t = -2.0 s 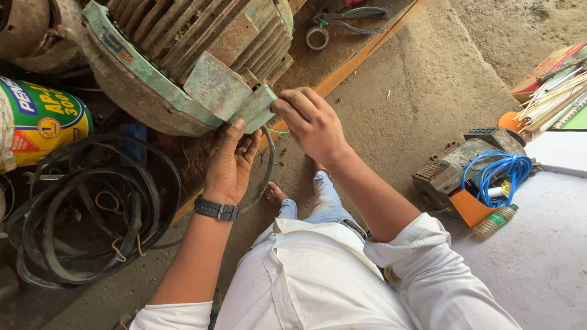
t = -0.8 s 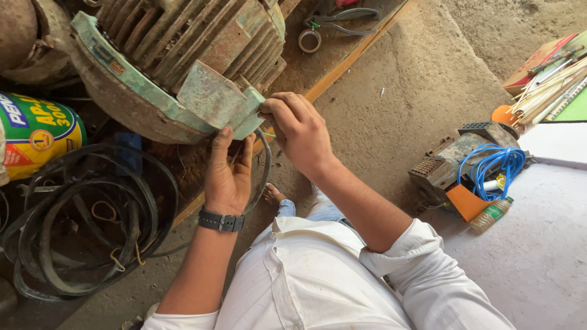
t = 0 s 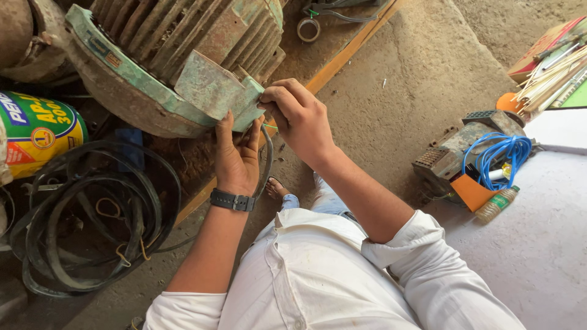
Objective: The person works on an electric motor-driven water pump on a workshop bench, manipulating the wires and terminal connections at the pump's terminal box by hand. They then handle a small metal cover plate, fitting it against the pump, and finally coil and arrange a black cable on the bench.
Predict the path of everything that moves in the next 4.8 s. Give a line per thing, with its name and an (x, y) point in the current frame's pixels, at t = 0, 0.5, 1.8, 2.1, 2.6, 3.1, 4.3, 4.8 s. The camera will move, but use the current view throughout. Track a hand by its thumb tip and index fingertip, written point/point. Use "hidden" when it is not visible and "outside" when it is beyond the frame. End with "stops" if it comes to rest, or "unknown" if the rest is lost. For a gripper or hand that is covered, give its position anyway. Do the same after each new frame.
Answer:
left hand: (224, 113)/(238, 107) (225, 112)/(236, 106) (236, 109)/(240, 105) (235, 107)/(240, 102) (234, 109)/(240, 104) (229, 111)/(238, 104) (244, 106)/(249, 100) (236, 107)/(243, 103)
right hand: (266, 105)/(266, 98) (261, 103)/(268, 99) (263, 105)/(273, 103) (264, 100)/(278, 108) (273, 117)/(272, 107) (263, 98)/(272, 107) (270, 104)/(278, 99) (268, 103)/(276, 101)

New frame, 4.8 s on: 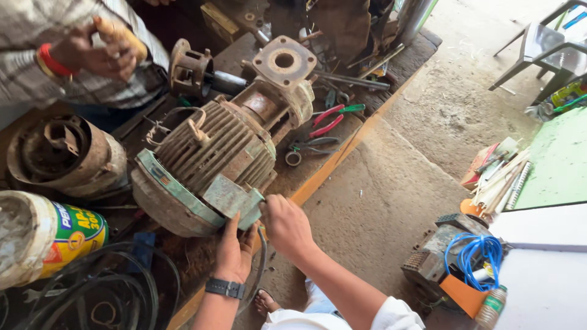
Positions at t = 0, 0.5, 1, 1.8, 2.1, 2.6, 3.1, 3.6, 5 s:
coiled black cable: (92, 293) (92, 293) (92, 293) (92, 293) (92, 293) (92, 293) (92, 293) (92, 293) outside
left hand: (236, 214)/(242, 211) (235, 217)/(238, 212) (239, 215)/(241, 210) (246, 212)/(248, 206) (248, 212)/(249, 207) (249, 209)/(253, 206) (246, 217)/(253, 216) outside outside
right hand: (263, 210)/(269, 208) (262, 206)/(269, 211) (266, 214)/(270, 205) (278, 197)/(275, 211) (269, 207)/(276, 205) (280, 198)/(280, 207) (291, 210)/(295, 207) (327, 211)/(332, 209) (337, 266)/(343, 262)

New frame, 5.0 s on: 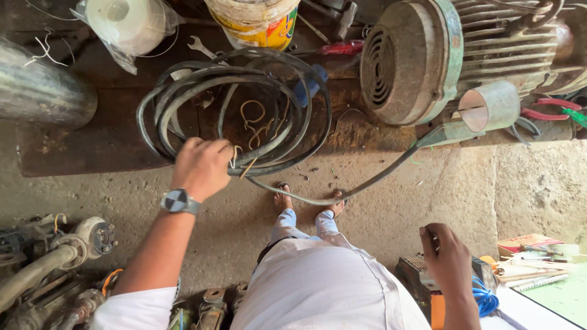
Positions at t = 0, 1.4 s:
right hand: (423, 231)/(428, 232) (350, 192)/(354, 187)

